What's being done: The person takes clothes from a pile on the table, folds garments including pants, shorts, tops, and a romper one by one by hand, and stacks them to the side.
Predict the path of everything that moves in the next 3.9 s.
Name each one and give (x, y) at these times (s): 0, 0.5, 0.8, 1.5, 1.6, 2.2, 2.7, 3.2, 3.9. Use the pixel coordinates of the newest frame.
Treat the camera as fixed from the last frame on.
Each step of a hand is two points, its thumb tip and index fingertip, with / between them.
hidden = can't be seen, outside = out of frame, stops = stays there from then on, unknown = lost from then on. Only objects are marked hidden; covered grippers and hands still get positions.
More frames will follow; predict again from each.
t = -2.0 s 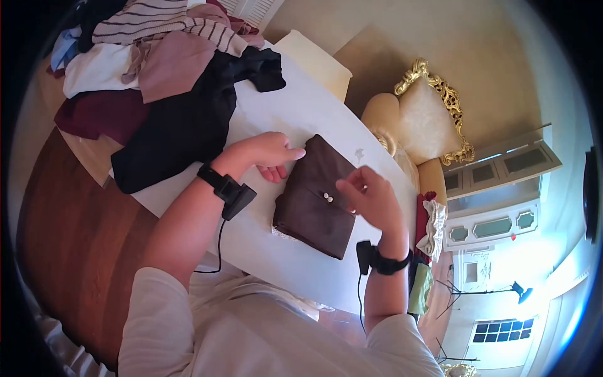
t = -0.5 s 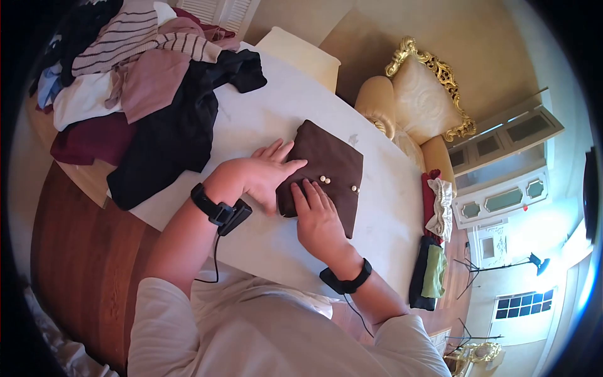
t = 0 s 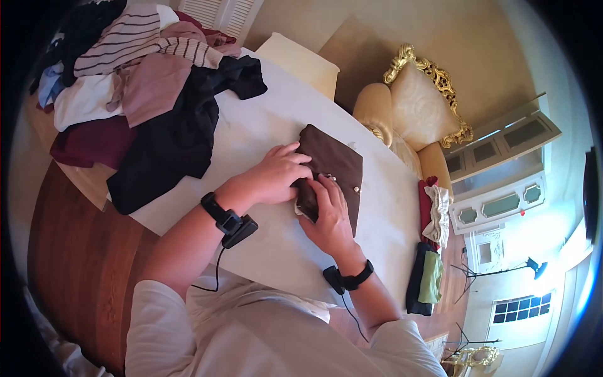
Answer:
brown top with white lace collar: (330, 181) (329, 181) (333, 188) (341, 209) (343, 213) (336, 209) (335, 210) (336, 209) (342, 210)
left hand: (289, 191)/(306, 178) (274, 172)/(284, 126) (297, 177)/(305, 131) (285, 198)/(289, 191) (289, 187)/(293, 183) (324, 145)/(309, 134) (312, 167)/(301, 160) (322, 161)/(316, 153) (330, 160)/(326, 158)
right hand: (315, 210)/(314, 179) (346, 202)/(337, 170) (384, 190)/(386, 162) (393, 210)/(394, 182) (394, 215)/(395, 184) (394, 220)/(392, 210) (373, 203)/(379, 193) (381, 204)/(383, 198) (384, 202)/(385, 196)

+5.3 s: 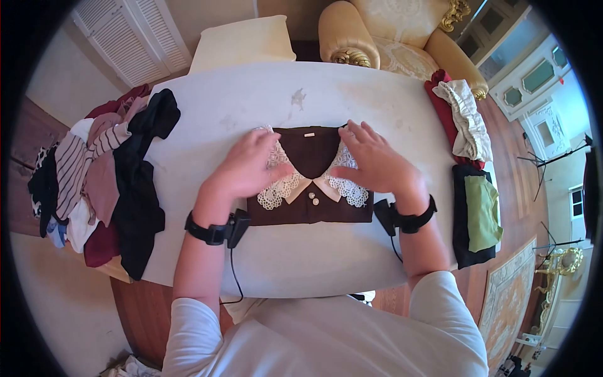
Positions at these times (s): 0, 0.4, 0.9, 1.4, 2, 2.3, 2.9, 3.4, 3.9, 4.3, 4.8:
left hand: (285, 166)/(273, 137) (302, 199)/(280, 135) (302, 200)/(302, 159) (259, 221)/(241, 181) (264, 220)/(248, 182) (256, 218)/(245, 183) (256, 216)/(244, 186) (257, 209)/(244, 188) (254, 191)/(247, 192) (250, 142)/(252, 148) (249, 143)/(250, 146)
right hand: (334, 173)/(346, 128) (337, 196)/(344, 134) (338, 199)/(339, 164) (372, 229)/(376, 195) (363, 221)/(375, 183) (371, 216)/(385, 178) (369, 215)/(385, 183) (377, 210)/(390, 187) (376, 192)/(381, 170) (374, 147)/(377, 130) (373, 152)/(380, 134)

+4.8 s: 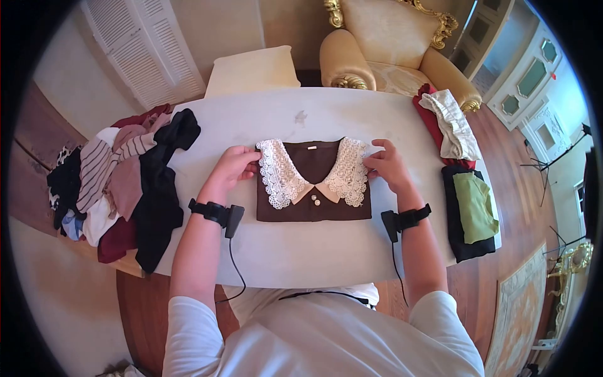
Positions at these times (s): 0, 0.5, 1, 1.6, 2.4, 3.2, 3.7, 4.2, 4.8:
left hand: (260, 154)/(260, 157) (257, 150)/(258, 152) (257, 145)/(257, 151) (261, 146)/(258, 154) (337, 171)/(322, 170) (335, 174)/(323, 176) stops
right hand: (365, 158)/(371, 145) (363, 150)/(370, 131) (374, 149)/(377, 141) (356, 147)/(361, 144) (348, 150)/(343, 146) (348, 147)/(345, 141) (355, 147)/(347, 140) (354, 145)/(351, 142) (362, 146)/(357, 138)

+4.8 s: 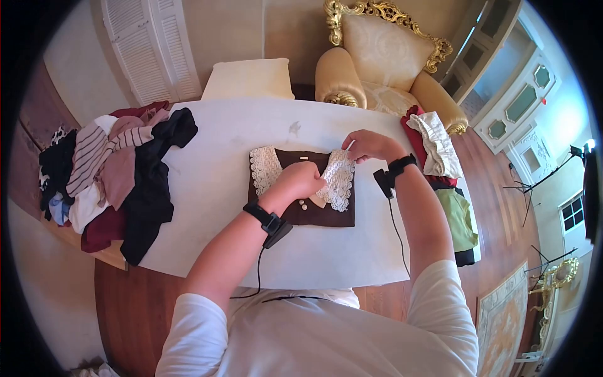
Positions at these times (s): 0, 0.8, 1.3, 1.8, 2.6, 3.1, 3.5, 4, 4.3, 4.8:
left hand: (322, 185)/(313, 185) (294, 153)/(290, 142) (266, 157)/(272, 154) (259, 154)/(272, 150) (317, 187)/(309, 182) (313, 184)/(307, 178) (262, 152)/(259, 146) (295, 197)/(280, 158) (299, 207)/(283, 159) (249, 159)/(232, 146)
right hand: (351, 159)/(346, 151) (332, 150)/(335, 146) (335, 157)/(328, 156) (335, 159)/(330, 154) (330, 165)/(332, 155) (339, 160)/(337, 151) (335, 151)/(340, 151) (303, 196)/(311, 158) (303, 208)/(305, 166) (335, 172)/(341, 147)

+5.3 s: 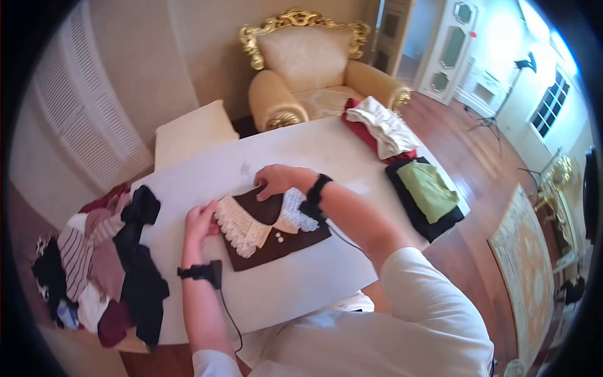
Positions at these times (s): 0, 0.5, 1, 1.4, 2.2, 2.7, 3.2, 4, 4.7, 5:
brown top with white lace collar: (271, 224) (287, 216) (332, 177) (336, 169) (422, 161) (395, 176) (401, 204) (428, 191) (431, 194) (424, 191)
left hand: (215, 201)/(214, 211) (211, 202)/(212, 211) (211, 203)/(212, 211) (211, 203)/(212, 210) (211, 204)/(212, 211) (298, 199)/(295, 180) (350, 156)/(345, 149) (407, 150)/(393, 139) (408, 168)/(392, 158) (404, 173)/(386, 161)
right hand: (259, 200)/(258, 186) (294, 192)/(297, 180) (344, 162)/(348, 152) (345, 147)/(345, 134) (434, 129)/(431, 121) (403, 143)/(393, 132) (409, 178)/(394, 163) (450, 177)/(447, 178) (457, 186)/(452, 169) (431, 177)/(435, 155)

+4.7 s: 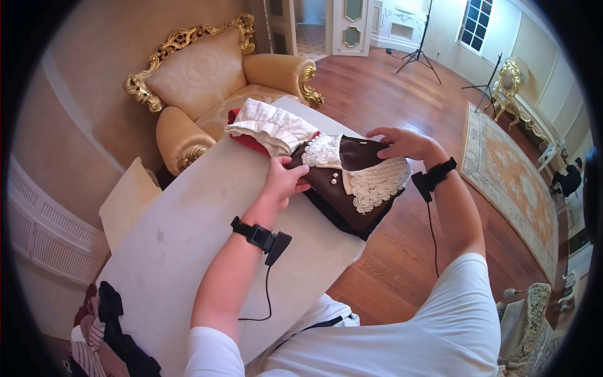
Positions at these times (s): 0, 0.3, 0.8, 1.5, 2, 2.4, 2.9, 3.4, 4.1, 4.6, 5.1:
brown top with white lace collar: (351, 179) (341, 180) (340, 172) stops
left hand: (308, 166)/(290, 159) (305, 173)/(285, 165) (185, 253)/(174, 242) (170, 280)/(166, 272) (168, 281)/(170, 275) stops
right hand: (379, 158)/(369, 137) (338, 165)/(337, 134) (312, 210)/(302, 176) (333, 192)/(339, 156) (340, 205)/(334, 164) (343, 192)/(337, 162) (340, 197)/(342, 163) (343, 199)/(342, 162) (330, 212)/(337, 168) (306, 207)/(307, 166) (323, 215)/(333, 177)

